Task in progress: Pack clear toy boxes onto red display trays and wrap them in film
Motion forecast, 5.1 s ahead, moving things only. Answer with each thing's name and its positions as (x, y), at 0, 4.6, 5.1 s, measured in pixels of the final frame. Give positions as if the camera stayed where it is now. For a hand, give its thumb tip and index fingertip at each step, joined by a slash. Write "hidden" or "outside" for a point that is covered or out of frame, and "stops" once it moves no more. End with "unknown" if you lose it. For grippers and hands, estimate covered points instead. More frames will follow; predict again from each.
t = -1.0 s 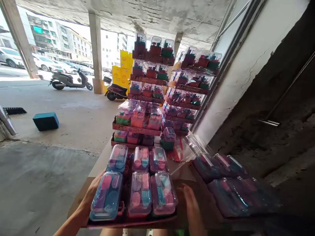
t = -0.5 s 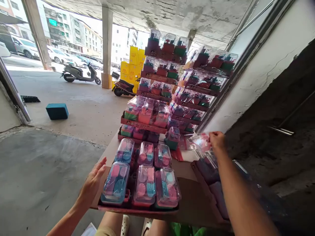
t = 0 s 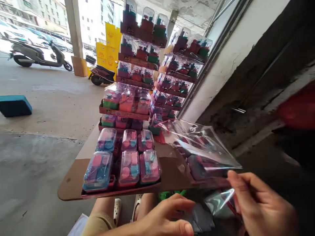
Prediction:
clear plastic film bag: (202, 149) (146, 112) (132, 109)
left hand: (193, 234)/(197, 208) (120, 66)/(123, 65) (67, 41)/(74, 47)

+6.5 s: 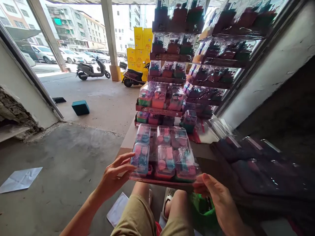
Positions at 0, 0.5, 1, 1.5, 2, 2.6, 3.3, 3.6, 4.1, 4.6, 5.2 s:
left hand: (130, 169)/(137, 171) (129, 170)/(132, 178) (136, 176)/(134, 178) (133, 178)/(133, 176) (133, 180)/(133, 179) (134, 180)/(133, 182) (132, 179)/(129, 180) (132, 179)/(127, 177) (132, 179)/(127, 176) (131, 177)/(130, 173) (131, 177)/(131, 178)
right hand: (203, 174)/(197, 181) (197, 180)/(195, 184) (196, 184)/(195, 181) (191, 186)/(191, 183) (191, 185)/(190, 185) (191, 186)/(189, 186) (190, 186)/(189, 187) (190, 186)/(188, 186) (190, 186)/(188, 186) (189, 185)/(189, 187) (189, 184)/(191, 189)

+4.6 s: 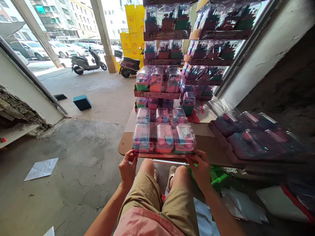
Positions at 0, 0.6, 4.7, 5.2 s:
clear plastic film bag: (164, 134) (164, 134) (171, 133) (168, 136)
left hand: (136, 154)/(134, 152) (136, 153)/(136, 155) (128, 121)/(136, 119) (145, 147)/(141, 154)
right hand: (187, 157)/(187, 159) (187, 156)/(190, 161) (198, 159)/(195, 153) unknown

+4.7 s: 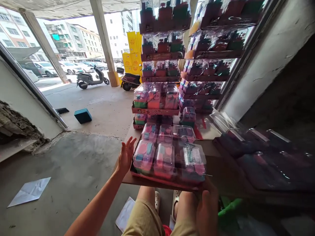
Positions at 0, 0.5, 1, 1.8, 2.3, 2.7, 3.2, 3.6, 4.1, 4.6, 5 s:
clear plastic film bag: (171, 155) (168, 161) (167, 160) (165, 159) (164, 157) (167, 155) (168, 160) (168, 159) (170, 155) stops
pink adhesive backing strip: hidden (160, 193) (157, 198) (159, 202) (170, 208) hidden hidden hidden hidden hidden hidden
left hand: (123, 142)/(133, 139) (141, 175)/(138, 183) (134, 184)/(134, 185) (134, 184)/(132, 195) (133, 182)/(130, 190) (134, 183)/(131, 190) (133, 187)/(128, 193) (134, 187)/(132, 190) (136, 178)/(135, 184) (137, 177)/(137, 181) (136, 176)/(136, 180)

